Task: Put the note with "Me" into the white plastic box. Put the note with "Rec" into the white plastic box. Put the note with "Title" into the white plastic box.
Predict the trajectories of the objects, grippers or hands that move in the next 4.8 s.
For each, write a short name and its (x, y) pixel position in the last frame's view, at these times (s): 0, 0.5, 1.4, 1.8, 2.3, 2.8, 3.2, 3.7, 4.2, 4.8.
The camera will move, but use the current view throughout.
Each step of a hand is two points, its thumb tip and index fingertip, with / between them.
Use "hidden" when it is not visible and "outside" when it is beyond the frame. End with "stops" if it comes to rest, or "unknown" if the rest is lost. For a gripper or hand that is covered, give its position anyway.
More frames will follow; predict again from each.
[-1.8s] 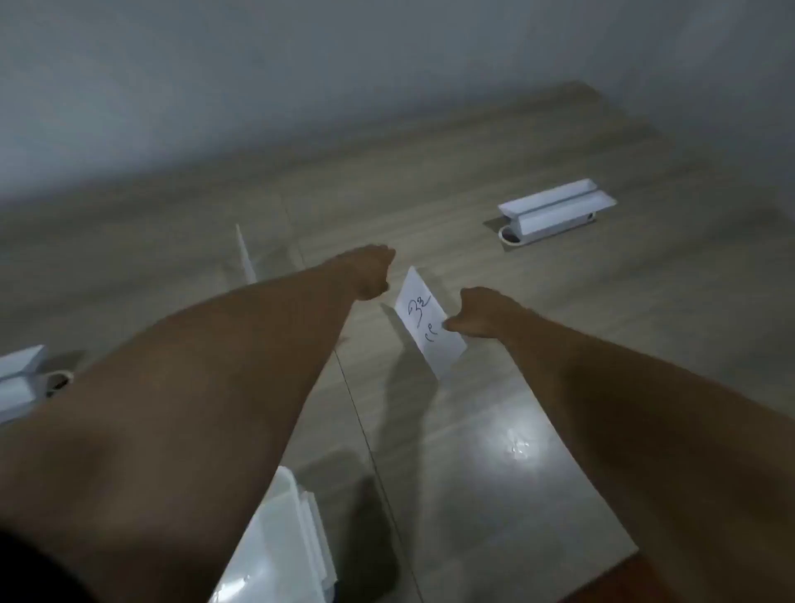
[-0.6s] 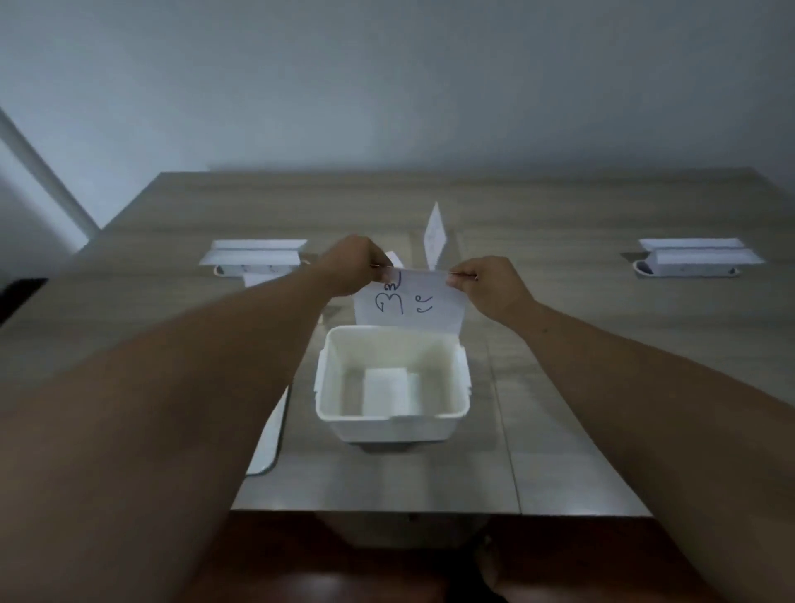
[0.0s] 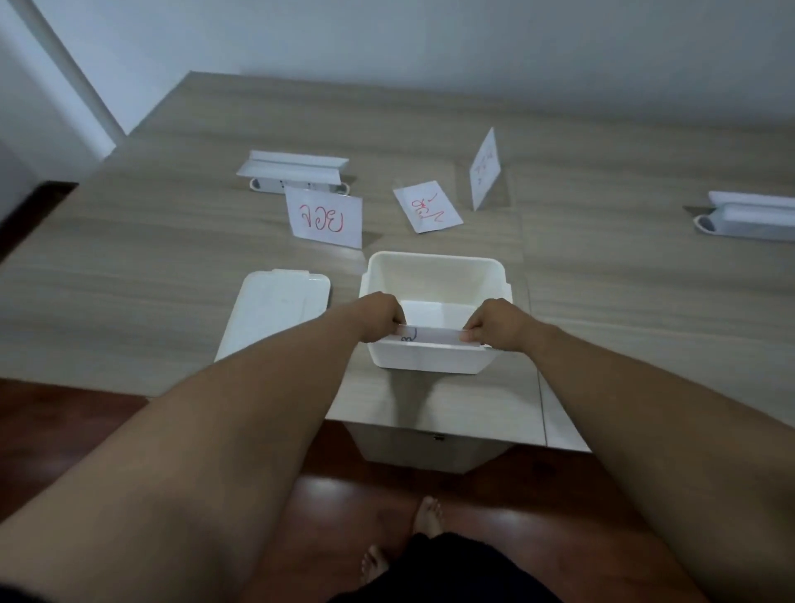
white note card with black writing: (432, 336) (431, 356) (431, 356) (431, 356) hidden hidden hidden hidden hidden hidden
white note card with red writing จอย: (324, 218) (324, 218) (317, 207) (342, 178) (422, 287) (420, 339) stops
white note card with red writing มิ้น: (484, 168) (484, 168) (484, 168) (484, 168) (484, 168) (484, 168) (484, 168) (484, 168) (486, 169) (493, 135)
left hand: (399, 329)/(400, 331) (364, 213)/(338, 232) (305, 201)/(306, 201) (324, 167)/(325, 163) (401, 263)/(396, 268) (401, 316)/(378, 327) (411, 171)/(391, 191) (437, 136)/(437, 135) (453, 153)/(453, 144) (469, 93)/(472, 78)
right hand: (461, 338)/(471, 343) (435, 233)/(447, 255) (356, 205)/(354, 206) (387, 167)/(386, 174) (469, 266)/(465, 263) (454, 317)/(460, 329) (501, 214)/(494, 226) (504, 156)/(496, 157) (500, 166)/(497, 169) (517, 116)/(517, 115)

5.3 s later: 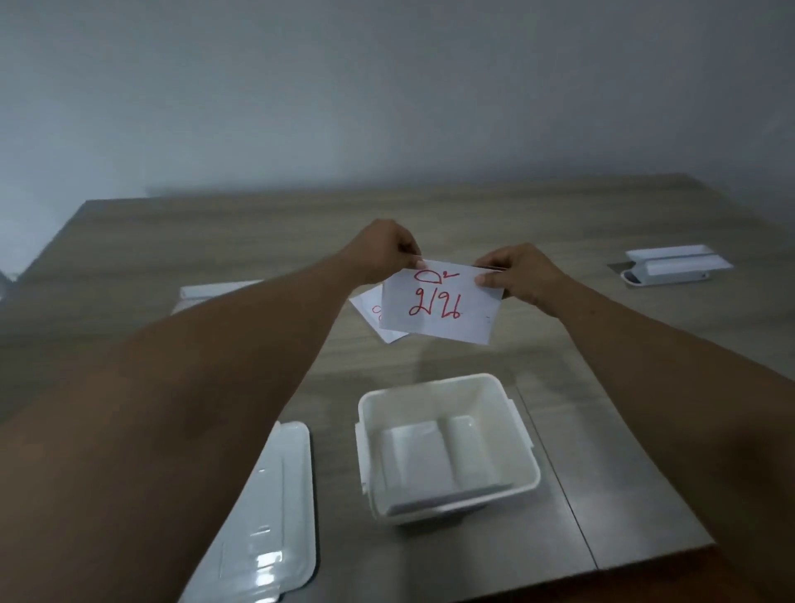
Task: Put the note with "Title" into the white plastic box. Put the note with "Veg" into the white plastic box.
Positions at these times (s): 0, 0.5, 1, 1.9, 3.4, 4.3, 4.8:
white note card with red writing มิ้น: (441, 301) (453, 443) (440, 500) hidden hidden hidden hidden
white note card with red writing ไอซ์: (374, 313) (374, 313) (374, 313) (388, 314) (431, 336) (457, 324) (430, 302)
left hand: (423, 263)/(416, 261) (435, 423)/(425, 414) (418, 504)/(415, 496) (351, 303)/(355, 290) (399, 304)/(394, 310) (425, 345)/(414, 323) (405, 329)/(404, 329)
right hand: (479, 279)/(474, 269) (493, 413)/(488, 403) (482, 489)/(485, 487) (386, 335)/(396, 326) (479, 324)/(474, 323) (490, 321)/(486, 329) (476, 329)/(473, 331)

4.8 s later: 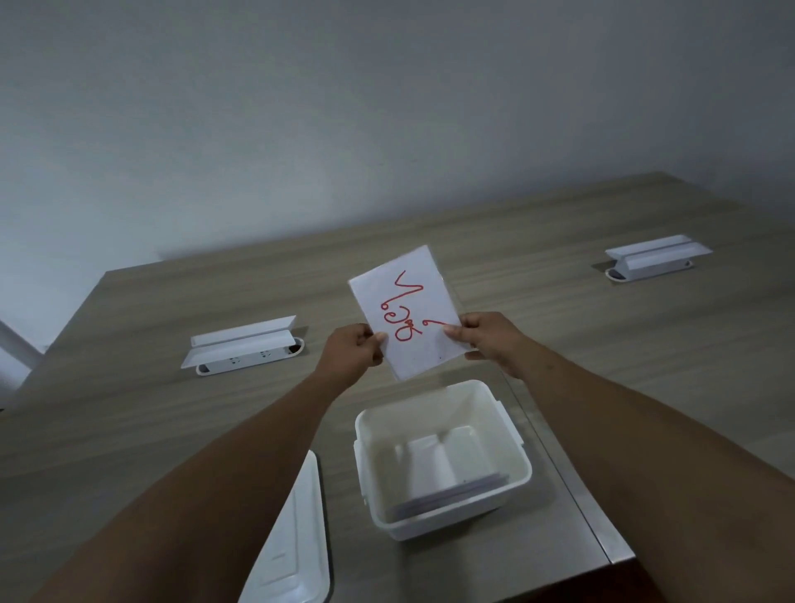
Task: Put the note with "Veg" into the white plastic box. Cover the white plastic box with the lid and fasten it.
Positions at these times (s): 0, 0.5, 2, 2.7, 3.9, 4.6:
white note card with red writing ไอซ์: (407, 312) (429, 358) hidden hidden hidden hidden
white plastic lid: (293, 541) (293, 541) (293, 541) (275, 511) (403, 346) (424, 402)
left hand: (383, 336)/(384, 337) (402, 338)/(390, 289) (227, 461)/(224, 474) (202, 522)/(201, 531) (362, 363)/(356, 376) (376, 424)/(363, 439)
right hand: (445, 328)/(446, 332) (464, 356)/(466, 353) (320, 432)/(319, 436) (312, 510)/(311, 510) (464, 306)/(454, 320) (488, 375)/(477, 376)

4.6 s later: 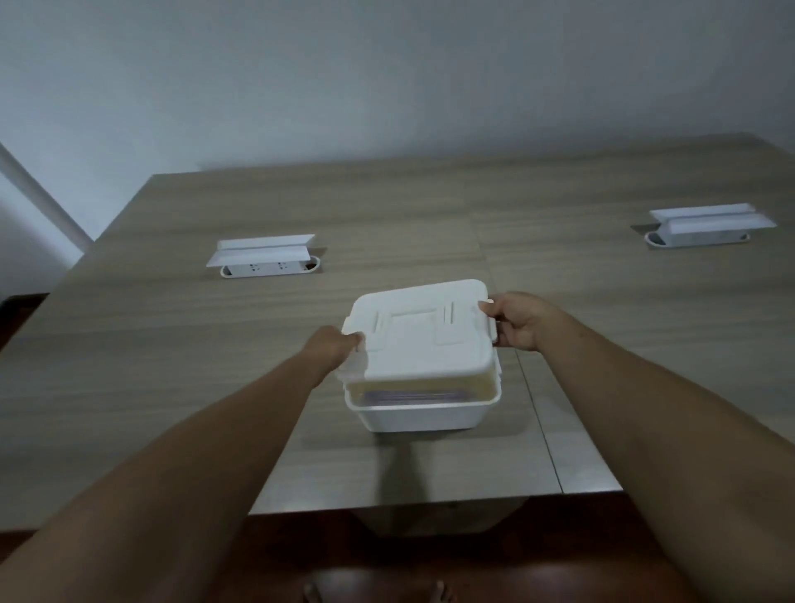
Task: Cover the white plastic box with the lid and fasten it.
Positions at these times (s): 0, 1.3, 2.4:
white plastic lid: (419, 329) (425, 357) (393, 275)
white plastic box: (422, 392) (427, 398) (395, 313)
left hand: (365, 336)/(353, 349) (364, 355)/(358, 347) (347, 270)/(341, 254)
right hand: (480, 309)/(471, 310) (489, 337)/(490, 347) (442, 255)/(457, 255)

